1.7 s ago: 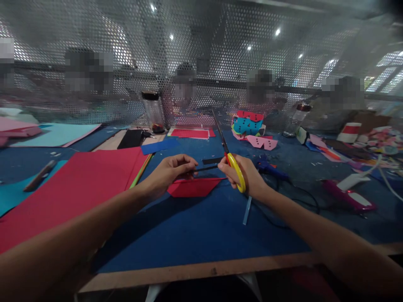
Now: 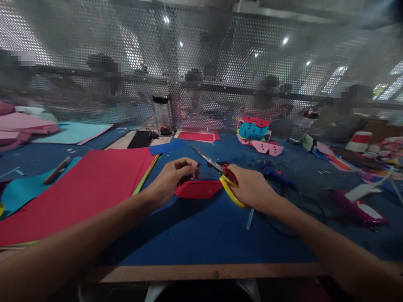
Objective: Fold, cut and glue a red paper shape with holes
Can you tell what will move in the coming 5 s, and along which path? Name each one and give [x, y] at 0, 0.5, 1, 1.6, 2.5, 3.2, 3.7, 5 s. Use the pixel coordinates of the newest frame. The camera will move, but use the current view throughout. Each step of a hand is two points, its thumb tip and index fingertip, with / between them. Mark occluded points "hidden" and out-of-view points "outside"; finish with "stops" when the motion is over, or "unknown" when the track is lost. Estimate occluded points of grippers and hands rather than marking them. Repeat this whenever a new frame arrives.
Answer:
yellow and red handled scissors: [223, 171] [222, 177] stops
right hand: [223, 181]/[228, 177] [225, 187]/[229, 182] [223, 189]/[229, 184] [224, 188]/[229, 184] [224, 186]/[230, 183] [223, 187]/[228, 182] [222, 189]/[227, 185] [225, 187]/[229, 184]

